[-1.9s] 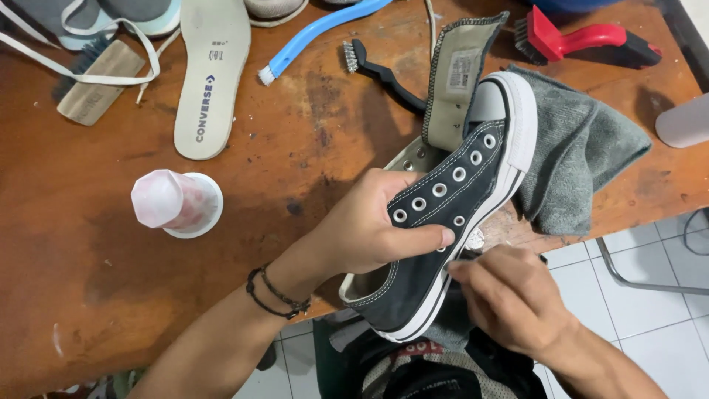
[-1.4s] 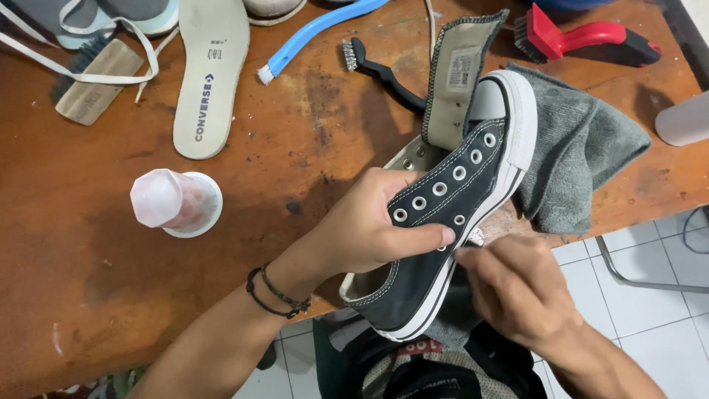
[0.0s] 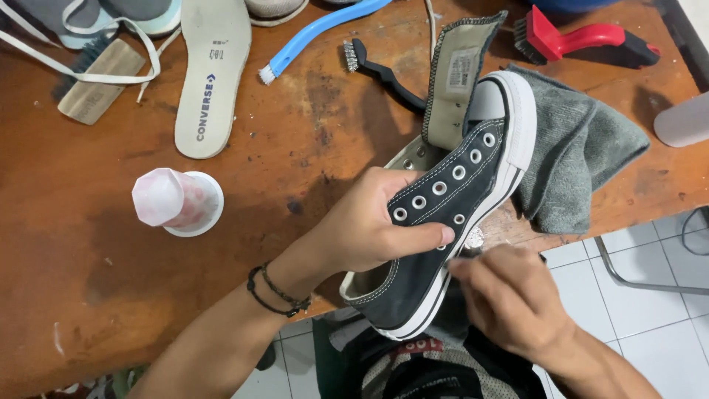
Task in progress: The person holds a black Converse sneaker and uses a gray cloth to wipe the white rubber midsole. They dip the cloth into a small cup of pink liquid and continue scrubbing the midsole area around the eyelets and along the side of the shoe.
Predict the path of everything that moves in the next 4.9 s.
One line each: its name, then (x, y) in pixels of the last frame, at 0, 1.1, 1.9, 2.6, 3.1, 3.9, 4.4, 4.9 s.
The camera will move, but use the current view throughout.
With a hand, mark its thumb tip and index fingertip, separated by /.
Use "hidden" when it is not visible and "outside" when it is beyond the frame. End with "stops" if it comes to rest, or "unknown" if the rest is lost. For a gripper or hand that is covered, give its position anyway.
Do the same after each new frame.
black Converse sneaker: (443, 209) (442, 211) (443, 209) (442, 209) (442, 209) (433, 201) stops
gray cloth wrapped around a thin white tool: (453, 310) (454, 309) (452, 310) (452, 310) (454, 310) (496, 287) (493, 291) (489, 293)
left hand: (449, 232)/(436, 228) (448, 233)/(429, 231) (447, 231)/(435, 227) (447, 231)/(429, 228) (448, 231)/(429, 228) (429, 215)/(445, 194) (429, 213)/(444, 192) (448, 216)/(443, 199)
right hand: (462, 274)/(472, 263) (464, 271)/(471, 260) (463, 273)/(464, 261) (461, 267)/(465, 259) (462, 268)/(473, 259) (532, 225)/(522, 216) (525, 238)/(513, 236) (509, 239)/(498, 233)

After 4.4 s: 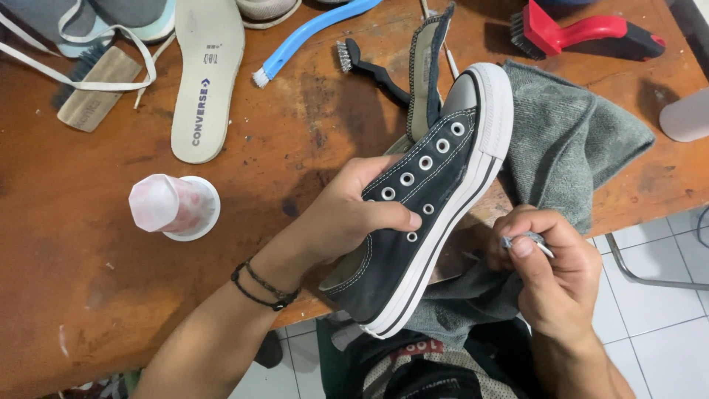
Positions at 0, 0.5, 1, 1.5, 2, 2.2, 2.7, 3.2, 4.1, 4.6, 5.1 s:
black Converse sneaker: (424, 204) (422, 203) (411, 228) (419, 247) (418, 251) (416, 250) (412, 245) (411, 227) (427, 228) stops
gray cloth wrapped around a thin white tool: (487, 294) (483, 297) (483, 302) (502, 296) (499, 296) (498, 294) (484, 306) (488, 270) (485, 287) (485, 281) (478, 288)
left hand: (419, 217)/(436, 195) (438, 220)/(434, 202) (428, 238)/(399, 231) (426, 266)/(391, 262) (427, 271)/(389, 268) (425, 270)/(381, 262) (428, 259)/(394, 252) (428, 235)/(401, 234) (438, 236)/(425, 233) (437, 237)/(433, 234) (438, 239)/(427, 235)
right hand: (520, 240)/(508, 238) (503, 242)/(493, 235) (509, 267)/(500, 261) (495, 290)/(487, 287) (492, 293)/(486, 287) (491, 292)/(487, 288) (470, 301)/(471, 293) (473, 247)/(480, 244) (474, 260)/(478, 252) (478, 254)/(481, 246) (462, 268)/(465, 261)

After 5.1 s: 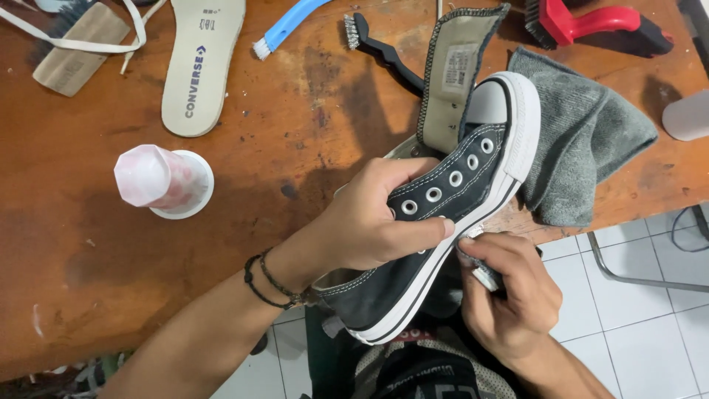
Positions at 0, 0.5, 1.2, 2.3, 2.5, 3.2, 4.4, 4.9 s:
black Converse sneaker: (436, 211) (436, 207) (444, 206) (445, 201) stops
gray cloth wrapped around a thin white tool: (481, 273) (486, 258) (486, 256) (506, 234) (503, 237) (498, 250) (485, 266) (506, 239)
left hand: (448, 219)/(437, 215) (449, 221)/(443, 211) (453, 219)/(437, 215) (459, 214)/(433, 217) stops
right hand: (465, 252)/(469, 246) (468, 243)/(473, 238) (473, 241)/(463, 257) (490, 214)/(486, 229) (482, 220)/(481, 239) (476, 227)/(467, 256) (481, 214)/(475, 251) (490, 208)/(475, 231)

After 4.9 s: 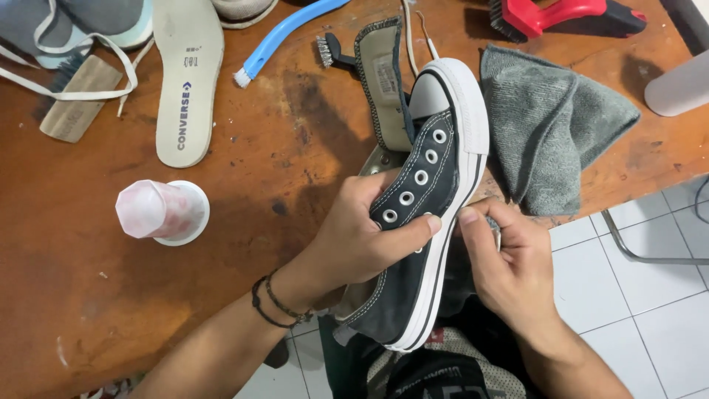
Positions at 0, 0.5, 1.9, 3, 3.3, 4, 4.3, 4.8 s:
gray cloth wrapped around a thin white tool: (487, 238) (483, 246) (485, 254) (502, 265) (492, 275) (457, 278) (447, 281) (452, 273)
left hand: (434, 219)/(403, 226) (432, 216)/(403, 222) (434, 213)/(428, 207) (427, 213)/(409, 212) (424, 213)/(416, 201) (426, 213)/(406, 209) stops
right hand: (469, 209)/(457, 233) (455, 226)/(455, 259) (457, 233)/(466, 269) (529, 180)/(501, 203) (503, 242)/(500, 199) (494, 278)/(473, 276) (471, 262)/(446, 233) (492, 269)/(461, 273)

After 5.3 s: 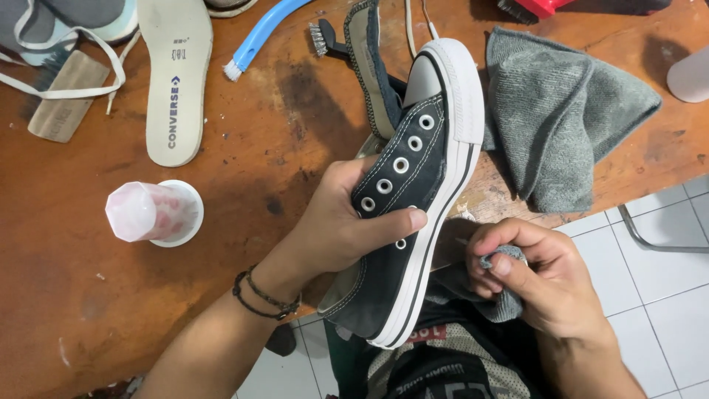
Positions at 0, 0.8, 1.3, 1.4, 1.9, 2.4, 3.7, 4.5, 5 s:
gray cloth wrapped around a thin white tool: (501, 288) (509, 313) (473, 308) (467, 305) (467, 286) (451, 291) (451, 296) (465, 264) (452, 280)
left hand: (424, 217)/(409, 205) (421, 218)/(405, 208) (424, 217)/(419, 203) (424, 217)/(421, 198) (422, 215)/(422, 193) (425, 216)/(423, 196) (423, 216)/(418, 200) (424, 216)/(419, 199) (423, 218)/(425, 194)
right hand: (494, 262)/(480, 258) (515, 272)/(501, 279) (481, 282)/(475, 274) (466, 285)/(465, 275) (448, 268)/(445, 259) (448, 261)/(444, 252) (442, 288)/(440, 267) (462, 250)/(454, 234) (445, 274)/(445, 260)

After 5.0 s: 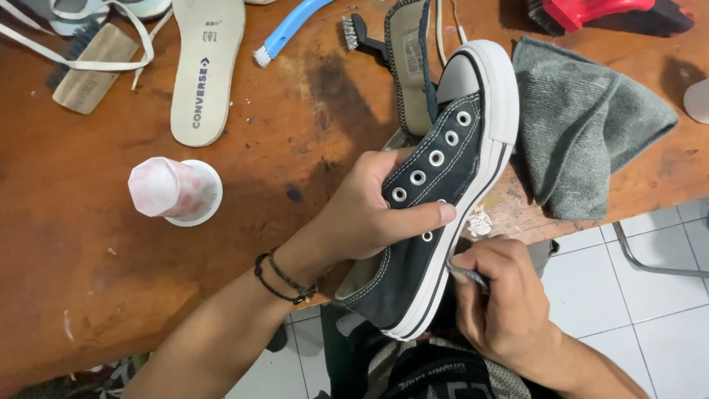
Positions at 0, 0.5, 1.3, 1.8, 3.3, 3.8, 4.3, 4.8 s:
gray cloth wrapped around a thin white tool: (471, 277) (478, 258) (475, 271) (467, 283) (467, 277) (478, 254) (474, 275) (472, 268)
left hand: (451, 212)/(452, 190) (450, 210)/(447, 198) (451, 212)/(449, 196) (447, 209)/(447, 197) (450, 210)/(449, 195) (449, 210)/(444, 198) (448, 212)/(450, 194) (447, 210)/(434, 204)
right hand: (464, 271)/(464, 258) (475, 247)/(474, 231) (471, 258)/(469, 247) (462, 270)/(462, 258) (466, 264)/(465, 255) (487, 240)/(476, 231) (475, 258)/(471, 252) (473, 253)/(470, 244)

